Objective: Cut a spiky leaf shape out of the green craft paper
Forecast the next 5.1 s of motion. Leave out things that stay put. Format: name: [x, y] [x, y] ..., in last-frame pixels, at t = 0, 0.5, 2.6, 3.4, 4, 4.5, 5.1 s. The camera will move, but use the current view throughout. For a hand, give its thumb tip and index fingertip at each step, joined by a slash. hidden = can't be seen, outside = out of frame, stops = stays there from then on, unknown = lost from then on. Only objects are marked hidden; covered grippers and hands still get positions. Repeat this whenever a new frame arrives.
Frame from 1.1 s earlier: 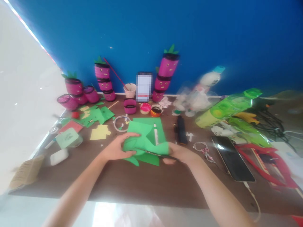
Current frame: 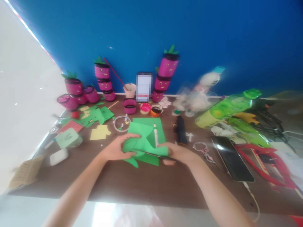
green craft paper piece: [143, 146] [143, 146] [142, 139] [141, 135] [141, 137] [141, 137] [145, 136]
black-handled scissors: [160, 156] [160, 156] [157, 154] stops
left hand: [134, 153]/[139, 137] [133, 153]/[139, 137] [137, 144]/[129, 122] [137, 139]/[125, 127] [137, 141]/[131, 136] [134, 138]/[129, 134] [133, 138]/[131, 134]
right hand: [160, 157]/[162, 159] [160, 158]/[162, 160] [161, 154]/[157, 155] [161, 152]/[156, 152] stops

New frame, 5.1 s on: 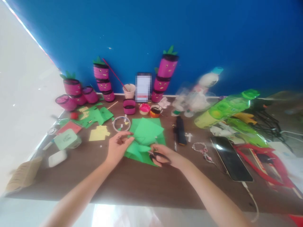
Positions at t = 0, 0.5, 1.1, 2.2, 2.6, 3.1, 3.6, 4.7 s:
green craft paper piece: [144, 137] [144, 138] [141, 134] [135, 132] [135, 132] [135, 131] [135, 131] [138, 132]
left hand: [132, 138]/[130, 135] [133, 139]/[130, 136] [136, 141]/[130, 132] [140, 143]/[128, 128] stops
right hand: [158, 158]/[153, 154] [158, 158]/[154, 153] [159, 154]/[156, 152] [153, 156]/[144, 151] [151, 156]/[144, 151] [150, 156]/[148, 152] [150, 156]/[149, 152] [151, 154]/[147, 148]

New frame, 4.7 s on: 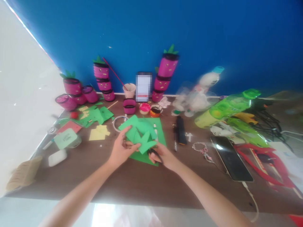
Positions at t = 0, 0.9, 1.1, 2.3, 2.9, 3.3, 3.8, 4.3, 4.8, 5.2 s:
green craft paper piece: [138, 131] [138, 131] [138, 131] [138, 131] [140, 134] [141, 137] [141, 136] [141, 137] [141, 145] [141, 146]
black-handled scissors: [152, 153] [152, 152] [152, 152] [153, 153] [155, 150] [155, 151] [154, 150] [155, 151] [160, 150] [159, 151]
left hand: [140, 144]/[130, 127] [140, 145]/[130, 127] [140, 145]/[130, 127] [138, 145]/[129, 125] [137, 149]/[132, 126] [137, 152]/[134, 127] [137, 151]/[134, 127] [136, 152]/[134, 128] [135, 157]/[137, 132] [135, 158]/[138, 133]
right hand: [151, 154]/[147, 148] [150, 154]/[147, 148] [150, 154]/[146, 147] [149, 154]/[153, 150] [157, 155]/[157, 149] [159, 155]/[158, 150] [157, 155]/[157, 150] [158, 156]/[158, 151] [165, 152]/[159, 150] [164, 152]/[164, 154]

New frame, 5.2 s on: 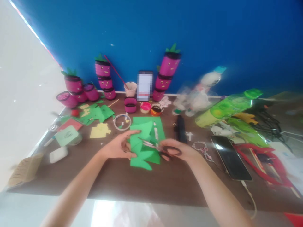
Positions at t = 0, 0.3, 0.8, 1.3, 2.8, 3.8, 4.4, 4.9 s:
green craft paper piece: [142, 144] [142, 146] [143, 150] stops
black-handled scissors: [160, 149] [160, 151] [160, 154] [160, 155] stops
left hand: [135, 156]/[139, 131] [135, 158]/[139, 134] [136, 164]/[144, 140] [136, 165]/[145, 141] [134, 166]/[145, 143] [133, 167]/[146, 145] stops
right hand: [165, 151]/[164, 153] [164, 151]/[163, 152] [162, 151]/[163, 154] [162, 153]/[162, 155] [163, 155]/[163, 156] [160, 154]/[160, 158] stops

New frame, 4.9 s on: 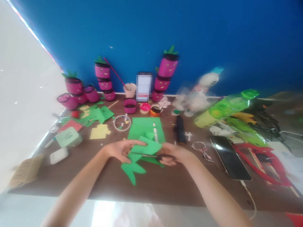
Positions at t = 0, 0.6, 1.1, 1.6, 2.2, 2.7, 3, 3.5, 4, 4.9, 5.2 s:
green craft paper piece: [143, 150] [142, 151] [143, 153] [143, 153] [143, 153] [133, 146] [96, 98] [101, 111] [98, 114] stops
black-handled scissors: [158, 157] [157, 158] [157, 159] [157, 160] [157, 159] [162, 160] [160, 151] [162, 134] [164, 131] [165, 128] [165, 127]
green paper leaf cutout: hidden hidden hidden hidden hidden hidden hidden hidden [117, 116] [140, 141] [140, 141]
left hand: [131, 165]/[145, 145] [129, 166]/[146, 146] [132, 167]/[147, 148] [132, 168]/[149, 149] [131, 169]/[148, 149] [120, 157]/[132, 134] [98, 116]/[75, 102] [104, 119]/[91, 110] [117, 124]/[106, 112] [124, 132]/[126, 130] [122, 132]/[125, 130]
right hand: [159, 153]/[158, 157] [159, 155]/[159, 158] [159, 157]/[160, 158] [158, 156]/[161, 159] [156, 156]/[164, 161] [162, 155]/[164, 157] [163, 147]/[164, 150] [159, 137]/[164, 135] [163, 134]/[165, 132] [169, 133]/[166, 132] [170, 133]/[166, 132]

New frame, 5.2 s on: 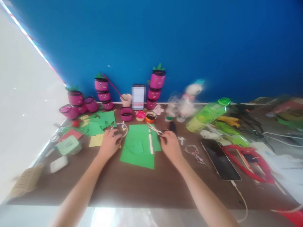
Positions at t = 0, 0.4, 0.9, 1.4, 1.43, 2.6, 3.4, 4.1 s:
white tape roll: [119, 130] [121, 128] [129, 132] [141, 148] [141, 147] [141, 142] stops
left hand: [119, 138]/[122, 137] [120, 136]/[122, 135] [126, 141]/[128, 139] [138, 157]/[141, 150] [137, 157]/[140, 149] [133, 150]/[136, 148] [133, 150]/[137, 150] [135, 152]/[138, 151]
right hand: [163, 138]/[160, 137] [163, 138]/[161, 137] [157, 139]/[155, 137] [148, 146]/[145, 144] [149, 146]/[146, 144] [152, 147]/[149, 141] [151, 145]/[151, 144] [153, 144]/[153, 146]

